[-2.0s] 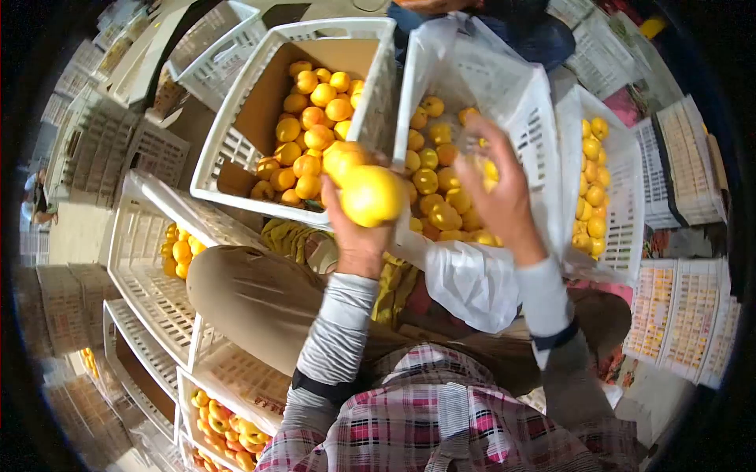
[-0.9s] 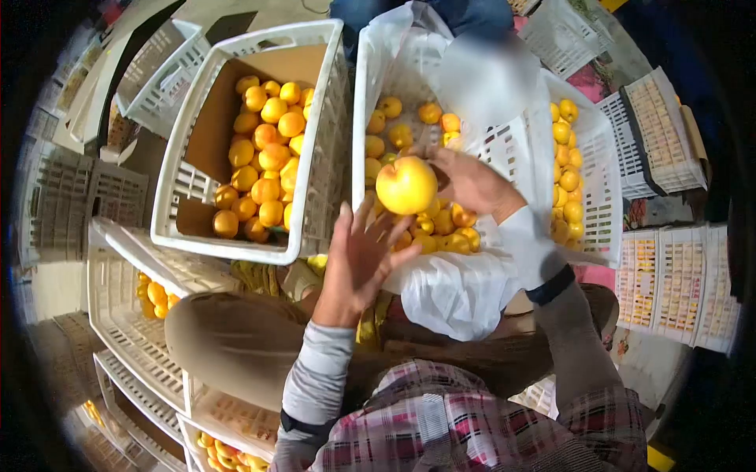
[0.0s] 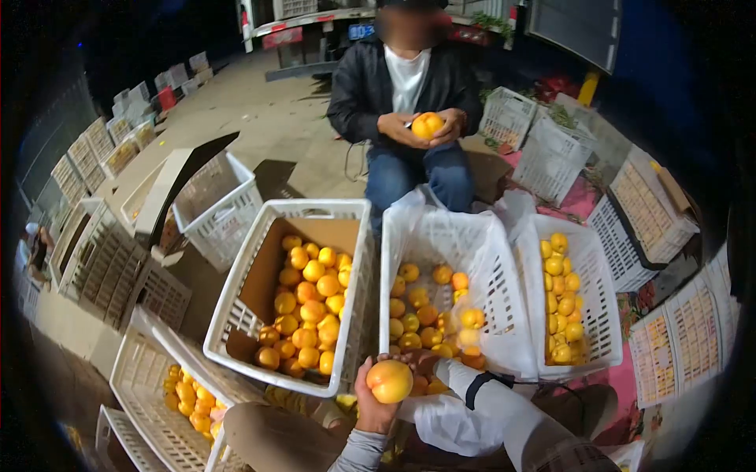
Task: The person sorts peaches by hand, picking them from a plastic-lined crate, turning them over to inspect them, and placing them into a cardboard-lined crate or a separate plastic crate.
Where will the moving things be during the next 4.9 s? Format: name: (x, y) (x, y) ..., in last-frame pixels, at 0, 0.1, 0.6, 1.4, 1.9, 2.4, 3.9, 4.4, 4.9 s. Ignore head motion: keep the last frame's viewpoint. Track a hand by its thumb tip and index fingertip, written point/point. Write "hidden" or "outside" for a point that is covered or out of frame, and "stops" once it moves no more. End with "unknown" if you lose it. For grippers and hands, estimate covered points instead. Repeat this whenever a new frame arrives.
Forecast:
yellow peach with red blush: (390, 381) (393, 382) (407, 390) hidden hidden hidden hidden hidden hidden
yellow peach: hidden hidden (412, 348) (306, 350) (309, 353) (309, 353) hidden hidden hidden
yellow peach: hidden hidden hidden hidden (447, 348) (439, 333) (331, 336) (311, 336) (311, 336)
left hand: (365, 359)/(383, 358) (372, 361)/(388, 356) (380, 357)/(410, 347) (295, 362)/(319, 339) (381, 356)/(396, 342) (403, 350)/(415, 333) (325, 349)/(344, 333) (344, 352)/(360, 338) (382, 346)/(410, 339)
right hand: (403, 370)/(407, 350) (405, 354)/(413, 335) (420, 359)/(420, 326) (443, 390)/(447, 385) (450, 338)/(442, 336) (469, 319)/(445, 317) (435, 320)/(438, 311) (438, 361)/(444, 348) (445, 312)/(429, 318)

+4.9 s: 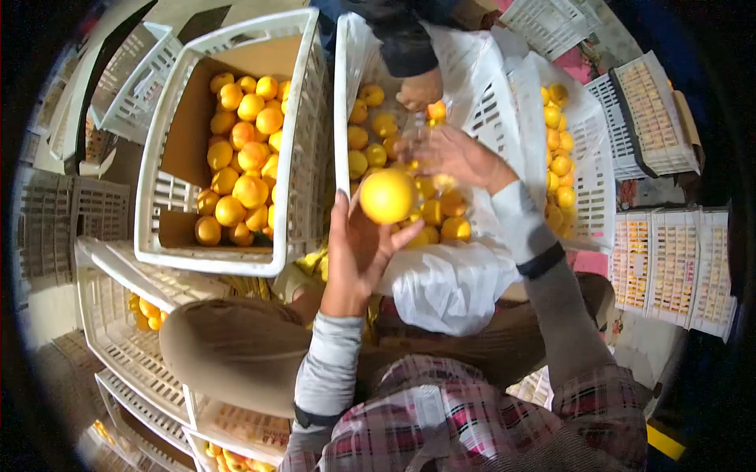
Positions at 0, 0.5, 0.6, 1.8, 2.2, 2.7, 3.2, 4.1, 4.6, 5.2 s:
yellow peach: (387, 196) (359, 232) (362, 230) (393, 260) (375, 271) (255, 237) hidden hidden hidden hidden
yellow peach: hidden hidden hidden (397, 178) (329, 184) (231, 201) (229, 170) stops
yellow peach: hidden hidden hidden hidden hidden hidden hidden (472, 180) (408, 227) hidden
yellow peach: hidden hidden hidden hidden hidden hidden hidden (465, 157) (412, 203) (403, 223)
left hand: (338, 193)/(381, 180) (311, 203)/(347, 195) (314, 200)/(351, 196) (383, 222)/(385, 185) (306, 235)/(365, 197) (222, 237)/(258, 191) (332, 220)/(359, 188) (403, 210)/(405, 187) (374, 204)/(407, 191) (371, 199)/(412, 200)
right hand: (432, 141)/(406, 149) (402, 250)/(410, 235) (403, 252)/(410, 235) (402, 224)/(400, 165) (436, 151)/(415, 142) (446, 236)/(455, 224) (440, 234)/(441, 225) (495, 161)/(458, 163) (471, 178)/(464, 172) (410, 248)/(402, 195)

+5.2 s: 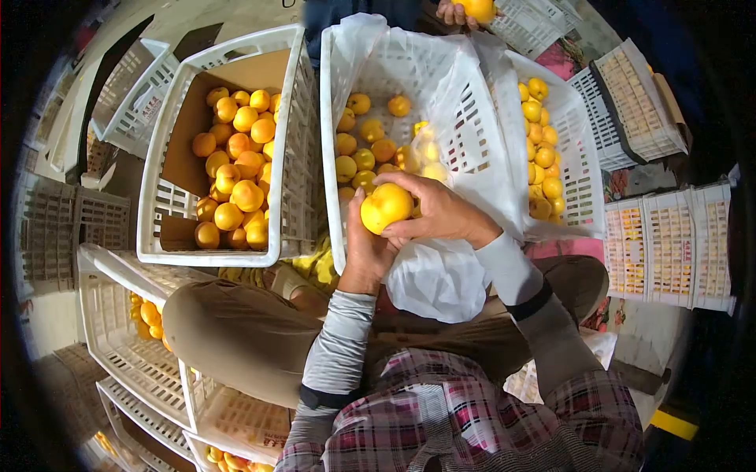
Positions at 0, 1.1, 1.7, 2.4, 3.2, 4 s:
yellow peach: (386, 209) (402, 200) (239, 196) hidden hidden hidden
yellow peach: hidden hidden hidden (424, 185) (393, 181) (392, 193)
left hand: (356, 189)/(394, 189) (395, 201)/(394, 180) (243, 213)/(271, 176) (367, 192)/(381, 180) (358, 188)/(378, 169) (389, 201)/(376, 172)
right hand: (393, 229)/(383, 182) (402, 225)/(405, 173) (424, 199)/(427, 191) (427, 196)/(428, 174) (411, 194)/(410, 156) (404, 196)/(403, 174)

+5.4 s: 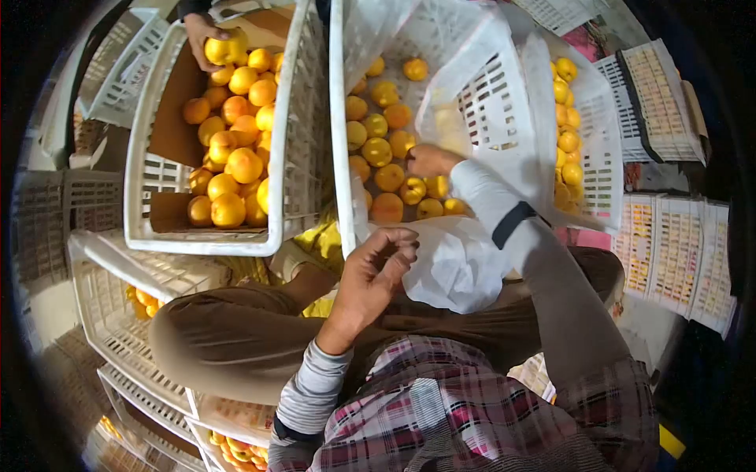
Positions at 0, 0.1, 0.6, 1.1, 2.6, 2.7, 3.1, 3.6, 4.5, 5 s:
yellow peach: (412, 190) (412, 190) (387, 152) (406, 173) (405, 264) (399, 266) (208, 207) hidden hidden hidden
yellow peach: hidden hidden hidden hidden (408, 189) (391, 196) (184, 200) hidden hidden hidden
left hand: (406, 248)/(410, 238) (413, 250)/(416, 238) (389, 205)/(387, 185) (392, 184)/(386, 156) (366, 197)/(415, 190) (360, 199)/(411, 194) (179, 214)/(201, 175) (431, 247)/(451, 236) (410, 204)/(418, 185) (355, 177)/(389, 170)
right hand: (405, 168)/(412, 162) (398, 183)/(406, 175) (389, 171)/(391, 146) (430, 190)/(425, 141) (435, 204)/(416, 152) (423, 221)/(407, 166) (424, 166)/(414, 155) (453, 187)/(458, 188) (427, 188)/(437, 183) (418, 128)/(399, 149)

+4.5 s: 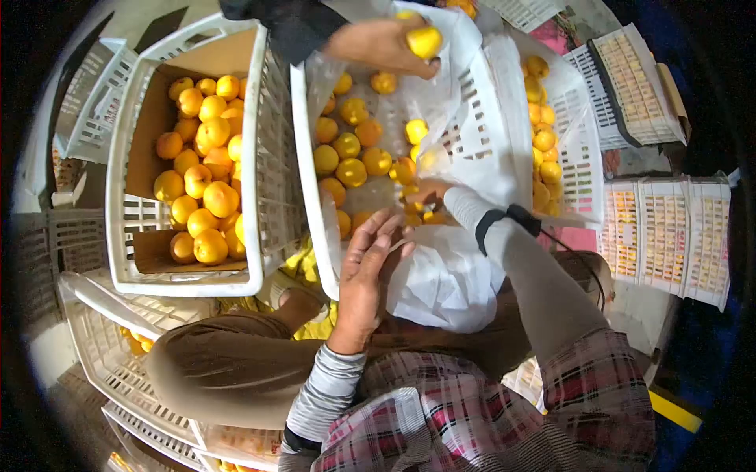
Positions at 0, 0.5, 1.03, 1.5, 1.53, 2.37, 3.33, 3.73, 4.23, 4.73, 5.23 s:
yellow peach: hidden (353, 212) (367, 244) (371, 250) (374, 248) (386, 272) (219, 226) hidden hidden hidden hidden
yellow peach: hidden hidden hidden (389, 162) (393, 159) (372, 181) (191, 199) (202, 210) stops
yellow peach: hidden hidden hidden hidden hidden hidden hidden hidden (378, 160) (372, 222) (375, 236)
left hand: (383, 236)/(391, 213) (327, 212)/(361, 199) (352, 229)/(357, 212) (340, 213)/(363, 198) (343, 212)/(365, 197) (374, 231)/(352, 188) (177, 230)/(199, 202) (242, 233)/(271, 198) (362, 202)/(375, 192) (336, 200)/(363, 196) (333, 202)/(361, 203)
right hand: (404, 203)/(414, 197) (387, 151)/(370, 173) (367, 226)/(375, 217) (400, 136)/(376, 149) (403, 136)/(377, 149) (386, 220)/(384, 157) (408, 142)/(404, 149) (396, 216)/(399, 209) (385, 158)/(373, 149) (387, 183)/(398, 153) (389, 141)/(382, 151)

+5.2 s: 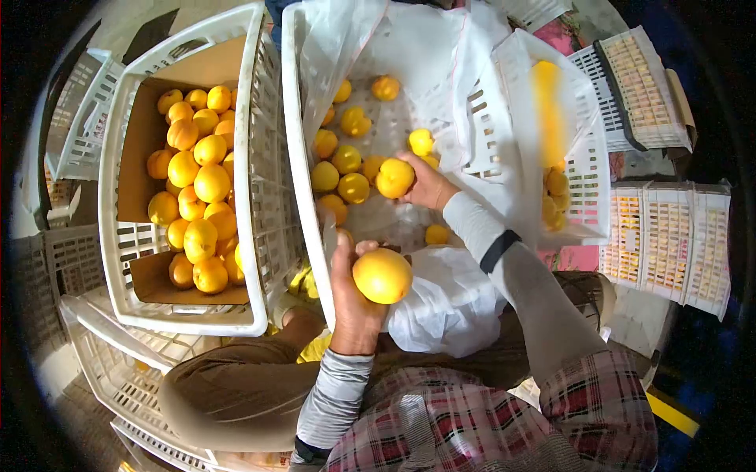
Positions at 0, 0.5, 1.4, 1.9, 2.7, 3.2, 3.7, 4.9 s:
yellow peach: (382, 275) (401, 290) (381, 299) (249, 284) hidden hidden hidden hidden
yellow peach: (395, 177) (404, 225) (356, 230) (194, 245) hidden hidden hidden hidden
yellow peach with dark spot: (373, 169) (379, 162) (399, 138) (392, 162) (576, 196) hidden hidden hidden
yellow peach: (437, 235) (437, 235) (437, 235) (437, 235) (437, 235) (437, 235) (437, 235) (382, 255)
white plastic crate liner: (446, 307) (446, 307) (446, 307) (446, 307) (446, 307) (446, 307) (463, 296) (443, 306)
left hand: (336, 240)/(367, 239) (383, 242)/(393, 219) (312, 243)/(376, 219) (183, 281)/(215, 228) (387, 266)/(405, 219) (405, 260)/(413, 217) (460, 328)/(460, 293) (331, 238)/(362, 221)
right hand: (394, 160)/(385, 169) (387, 155)/(371, 170) (420, 107)/(366, 136) (423, 129)/(375, 148) (578, 184)/(570, 187) (523, 213)/(524, 210) (485, 188)/(494, 187) (399, 199)/(379, 190)

